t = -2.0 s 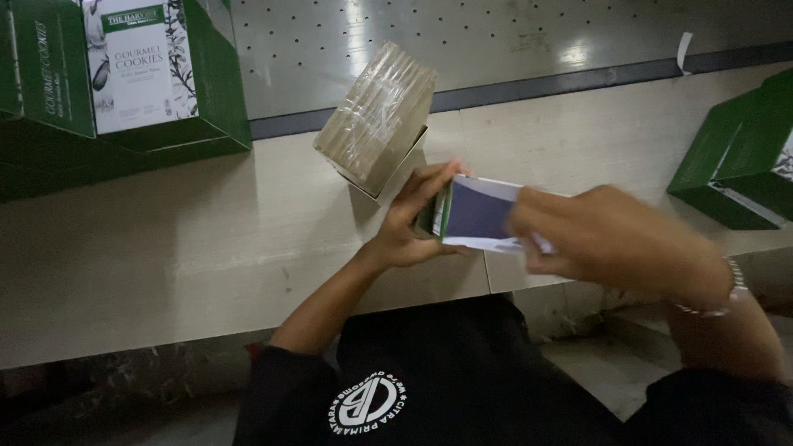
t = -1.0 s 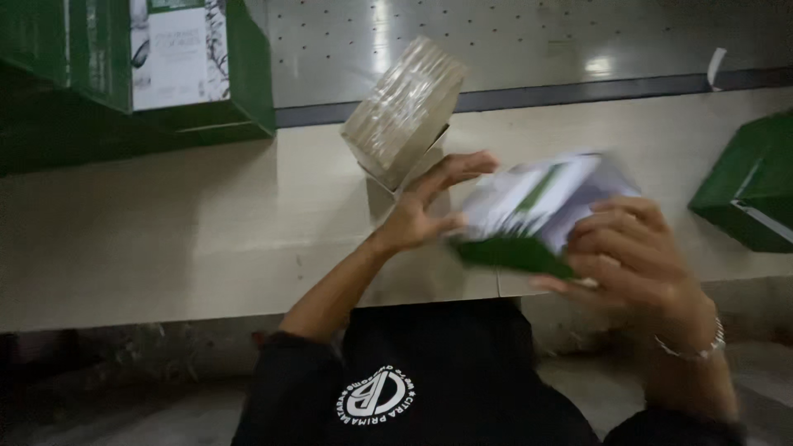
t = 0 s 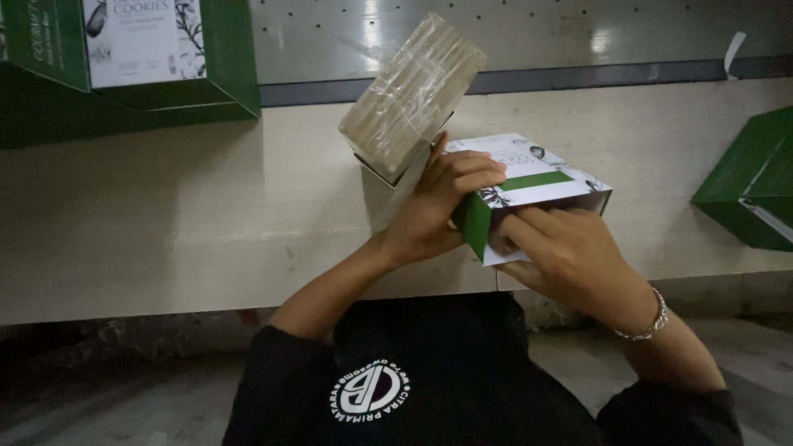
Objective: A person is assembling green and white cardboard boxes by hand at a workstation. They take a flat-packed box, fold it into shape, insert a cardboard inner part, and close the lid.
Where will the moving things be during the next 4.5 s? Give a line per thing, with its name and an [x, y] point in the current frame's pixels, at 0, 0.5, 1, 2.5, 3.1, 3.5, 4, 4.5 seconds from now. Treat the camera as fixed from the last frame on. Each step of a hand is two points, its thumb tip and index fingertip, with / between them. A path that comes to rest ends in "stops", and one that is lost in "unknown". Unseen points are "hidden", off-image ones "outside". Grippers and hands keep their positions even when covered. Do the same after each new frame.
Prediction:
green and white cookie box: [527, 192] [527, 196] [528, 195] [517, 209] [521, 218] [521, 216] [553, 211] [634, 162]
silver cardboard inner sleeve: [394, 183] [394, 183] [394, 183] [394, 183] [394, 183] [394, 183] [394, 183] [411, 165]
left hand: [500, 237]/[507, 186] [498, 238]/[502, 185] [492, 234]/[505, 183] [494, 249]/[495, 156] [496, 255]/[491, 155] [488, 246]/[483, 176] [503, 223]/[552, 266] [432, 170]/[370, 136]
right hand: [501, 270]/[509, 251] [498, 259]/[514, 261] [495, 252]/[512, 253] [516, 265]/[502, 252] [572, 262]/[571, 258] [699, 402]/[719, 387] [613, 270]/[576, 204] [651, 241]/[636, 192]

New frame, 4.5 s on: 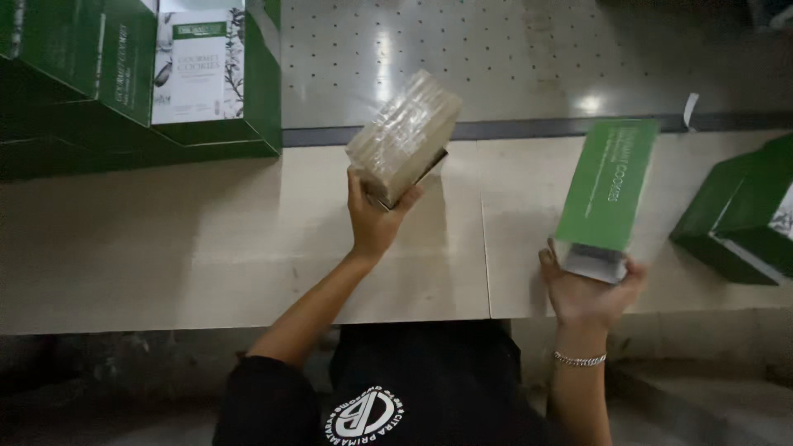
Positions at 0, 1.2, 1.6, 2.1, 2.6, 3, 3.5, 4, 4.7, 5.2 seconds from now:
green and white cookie box: [605, 196] [555, 39] [463, 65] [468, 64] [482, 83] [477, 70] [465, 67] [446, 123] [447, 139] [466, 140]
tape-wrapped cardboard block: [403, 136] [431, 145] [422, 175] [422, 175] [422, 175] [422, 175] [422, 175] hidden hidden hidden
silver cardboard inner sleeve: [409, 196] [422, 198] [420, 195] [420, 195] [420, 195] [420, 195] [420, 195] [427, 196] [428, 197] hidden
left hand: [427, 199]/[374, 169] [407, 204]/[387, 128] [381, 126]/[376, 66] [378, 153]/[377, 62] [372, 176]/[377, 87] [372, 157]/[379, 85] [371, 163]/[384, 98] [415, 217]/[392, 156] [420, 207]/[402, 158] [418, 202]/[391, 135]
right hand: [625, 265]/[611, 223] [570, 90]/[557, 55] [493, 131]/[503, 119] [489, 145]/[502, 112] [469, 164]/[471, 139] [456, 156]/[455, 122] [474, 164]/[470, 114] [463, 189]/[485, 129] [456, 193]/[486, 140] [470, 196]/[483, 167]

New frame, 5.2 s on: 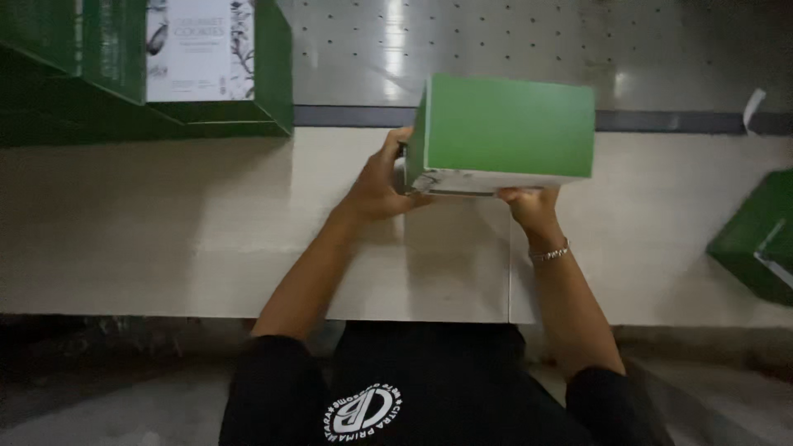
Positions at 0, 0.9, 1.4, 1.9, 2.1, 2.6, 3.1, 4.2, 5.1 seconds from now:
green and white cookie box: [502, 134] [517, 153] [509, 167] [485, 145] [490, 147] [500, 138] [491, 151] [434, 121] [465, 155]
left hand: [444, 205]/[421, 127] [452, 214]/[429, 161] [407, 222]/[426, 157] [411, 221]/[397, 147] [498, 295]/[431, 179] [438, 195]/[419, 104] [431, 209]/[418, 134] [411, 186]/[385, 144] [456, 202]/[467, 186]
right hand: [496, 192]/[514, 161] [504, 175]/[503, 178] [503, 200]/[495, 191] [460, 254]/[502, 209] [458, 269]/[484, 238] [527, 177]/[552, 165] [521, 201]/[520, 179] [513, 205]/[516, 146] [498, 221]/[515, 164]

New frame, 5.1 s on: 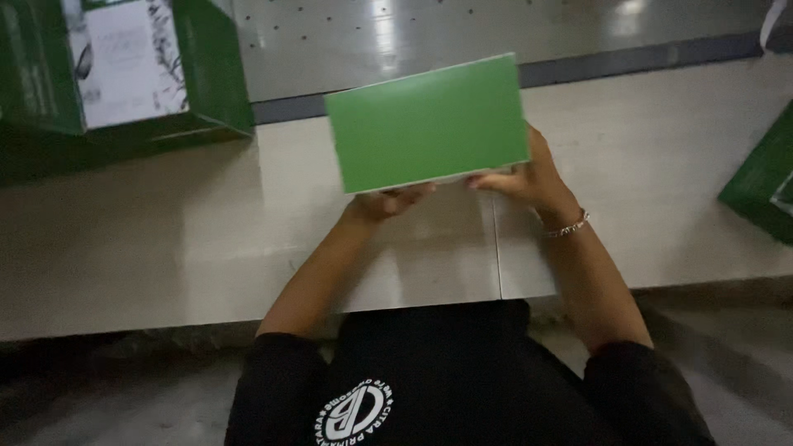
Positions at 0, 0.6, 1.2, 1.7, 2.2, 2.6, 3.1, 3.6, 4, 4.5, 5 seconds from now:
green and white cookie box: [429, 126] [413, 129] [407, 116] [436, 142] [438, 127] [455, 123] [458, 103] [454, 99] [455, 98] [438, 105] [463, 105]
left hand: [434, 176]/[437, 160] [365, 192]/[395, 121] [344, 136]/[342, 92] [380, 160]/[411, 148] [424, 174]/[386, 74] [401, 182]/[388, 105] [433, 181]/[397, 127] [426, 198]/[401, 133] [420, 199]/[399, 134] [432, 237]/[379, 147] [426, 196]/[397, 115]
right hand: [468, 194]/[479, 129] [485, 153]/[448, 124] [439, 241]/[478, 165] [483, 172]/[493, 108] [474, 183]/[504, 96] [477, 179]/[533, 40] [436, 171]/[453, 140] [439, 177]/[462, 116] [450, 187]/[458, 120] [422, 242]/[445, 189] [470, 174]/[489, 109]

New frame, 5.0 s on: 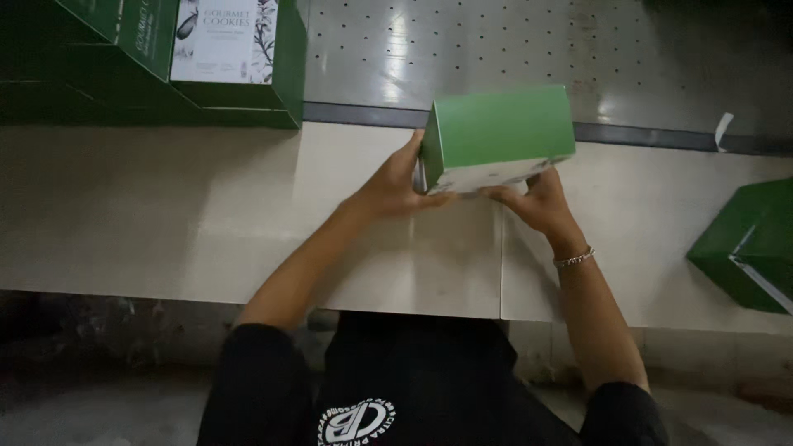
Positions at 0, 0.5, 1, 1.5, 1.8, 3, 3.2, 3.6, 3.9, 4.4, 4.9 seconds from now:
green and white cookie box: [496, 139] [494, 136] [500, 135] [488, 121] [486, 131] [479, 119] [467, 125] [450, 125] [451, 129] [454, 130] [472, 134]
silver cardboard inner sleeve: hidden hidden hidden hidden hidden hidden hidden hidden hidden [470, 205] [449, 193]
left hand: [453, 207]/[444, 132] [460, 219]/[452, 132] [448, 170]/[487, 128] [438, 204]/[438, 104] [475, 194]/[462, 162] [465, 202]/[443, 119] [478, 203]/[460, 162] [447, 228]/[462, 177] [450, 245]/[463, 183] [448, 228]/[452, 187] [433, 181]/[413, 89]
right hand: [487, 201]/[511, 150] [477, 212]/[483, 154] [527, 168]/[524, 135] [430, 190]/[417, 161] [469, 196]/[478, 164] [543, 136]/[553, 106] [504, 142]/[516, 94] [514, 194]/[475, 149] [469, 211]/[468, 174] [448, 228]/[454, 217] [503, 192]/[575, 76]

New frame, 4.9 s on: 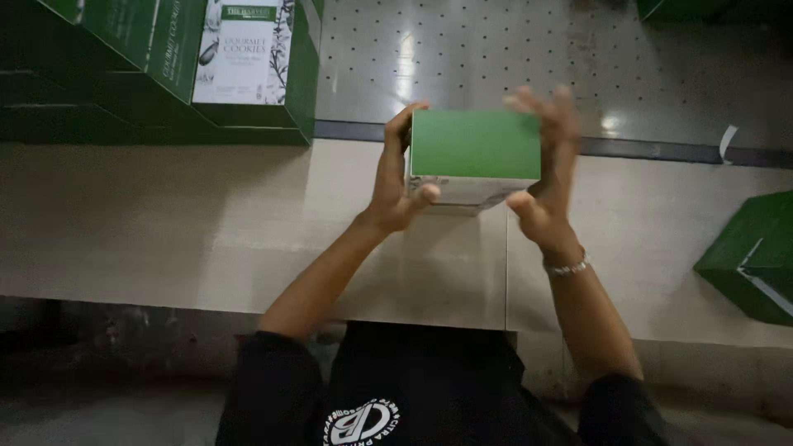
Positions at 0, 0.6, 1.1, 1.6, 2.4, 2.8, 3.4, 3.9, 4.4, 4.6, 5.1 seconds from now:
green and white cookie box: [473, 155] [473, 147] [474, 149] [546, 37] [292, 186] [303, 192] outside outside outside outside outside
tape-wrapped cardboard block: hidden hidden hidden [478, 216] [495, 168] [501, 152] [530, 176] stops
silver cardboard inner sleeve: [452, 211] hidden hidden [485, 186] [461, 242] [389, 187] hidden hidden hidden hidden hidden
left hand: [437, 199]/[418, 113] [453, 211]/[425, 155] [440, 223]/[427, 159] [379, 159]/[417, 44] [273, 167]/outside [280, 179]/[216, 117] [255, 55]/outside outside outside outside outside
right hand: [503, 210]/[570, 100] [449, 211]/[468, 189] [463, 214]/[465, 172] [536, 153]/[587, 72] [622, 183]/[476, 112] [460, 176]/[522, 103] [641, 132]/[627, 95] [574, 112]/[574, 103] [569, 110]/[565, 105] [568, 111]/[566, 103] [562, 114]/[563, 108]

